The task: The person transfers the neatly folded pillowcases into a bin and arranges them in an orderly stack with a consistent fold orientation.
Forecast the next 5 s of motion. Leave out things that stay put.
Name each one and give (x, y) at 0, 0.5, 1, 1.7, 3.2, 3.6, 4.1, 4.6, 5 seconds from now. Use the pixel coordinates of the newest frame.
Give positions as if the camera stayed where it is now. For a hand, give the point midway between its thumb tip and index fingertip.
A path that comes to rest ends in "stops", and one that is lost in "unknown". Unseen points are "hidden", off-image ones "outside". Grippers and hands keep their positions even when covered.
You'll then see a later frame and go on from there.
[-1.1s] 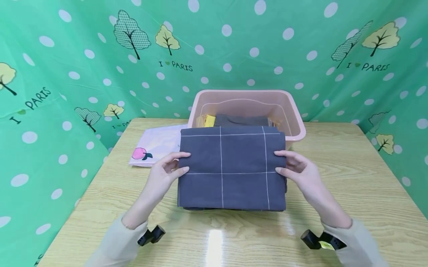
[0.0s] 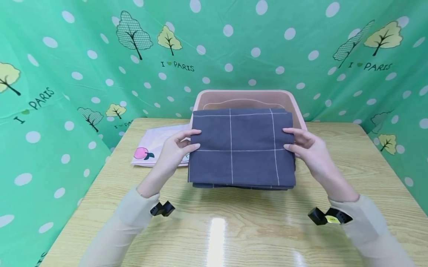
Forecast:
dark gray checked pillowcase: (242, 148) (244, 139) (246, 133) (248, 121) (249, 109) (249, 108) (247, 111) stops
left hand: (197, 138) (201, 126) (203, 119) (207, 108) (210, 96) (210, 96) (210, 98) stops
right hand: (284, 137) (282, 125) (283, 119) (283, 108) (282, 95) (281, 94) (280, 97) stops

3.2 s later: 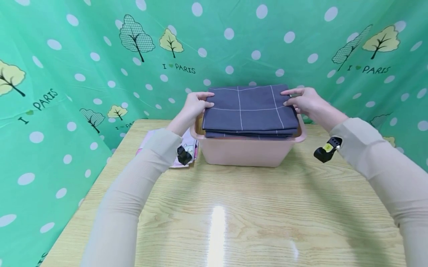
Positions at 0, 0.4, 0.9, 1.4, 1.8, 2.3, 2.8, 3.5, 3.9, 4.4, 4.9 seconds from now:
dark gray checked pillowcase: (249, 111) (249, 110) (248, 112) (249, 113) (249, 114) (242, 126) stops
left hand: (211, 98) (211, 97) (211, 100) (213, 101) (213, 102) (210, 102) (207, 102) (203, 111) (201, 117) (191, 124) (184, 132)
right hand: (282, 97) (281, 96) (280, 99) (279, 100) (280, 101) (280, 103) (272, 107) (264, 115) (262, 121) (255, 133) (245, 145)

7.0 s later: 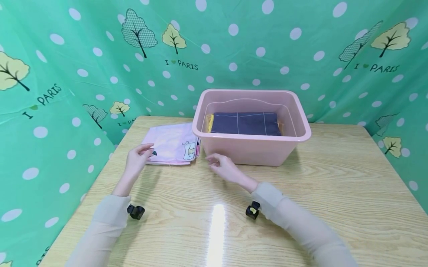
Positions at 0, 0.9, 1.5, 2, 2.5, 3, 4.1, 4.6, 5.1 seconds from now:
pink pillowcase with fruit print: (169, 145) (169, 145) (169, 145) (169, 145) (169, 145) (169, 145) (166, 149) (164, 151) (161, 154)
left hand: (148, 147) (139, 145) (138, 143) (138, 144) (140, 145) (141, 146) (140, 150) (139, 150) (137, 147)
right hand: (205, 163) (194, 160) (191, 154) (190, 149) (188, 146) (187, 146) (186, 148) (185, 151) (180, 149)

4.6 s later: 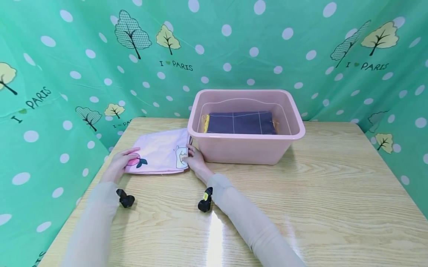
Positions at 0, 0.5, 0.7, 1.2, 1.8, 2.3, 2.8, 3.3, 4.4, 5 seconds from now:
pink pillowcase with fruit print: (159, 152) (156, 154) (155, 153) (151, 151) (146, 149) (144, 145) (148, 138) (158, 132) (190, 121) (207, 115)
left hand: (134, 152) (133, 149) (129, 148) (124, 146) (115, 146) (110, 142) (111, 136) (119, 129) (153, 116) (172, 112)
right hand: (181, 152) (175, 150) (175, 148) (173, 146) (170, 143) (171, 138) (178, 131) (189, 127) (223, 114) (242, 109)

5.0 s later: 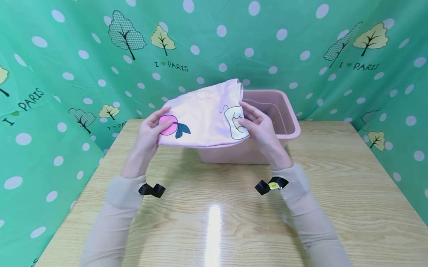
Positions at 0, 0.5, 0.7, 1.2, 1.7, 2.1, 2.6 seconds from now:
pink pillowcase with fruit print: (203, 116) (218, 112) (222, 112) (231, 108) (238, 106) stops
left hand: (168, 113) (184, 109) (188, 109) (198, 106) (205, 103) (208, 103) (209, 103)
right hand: (238, 110) (253, 105) (257, 104) (264, 101) (270, 98) stops

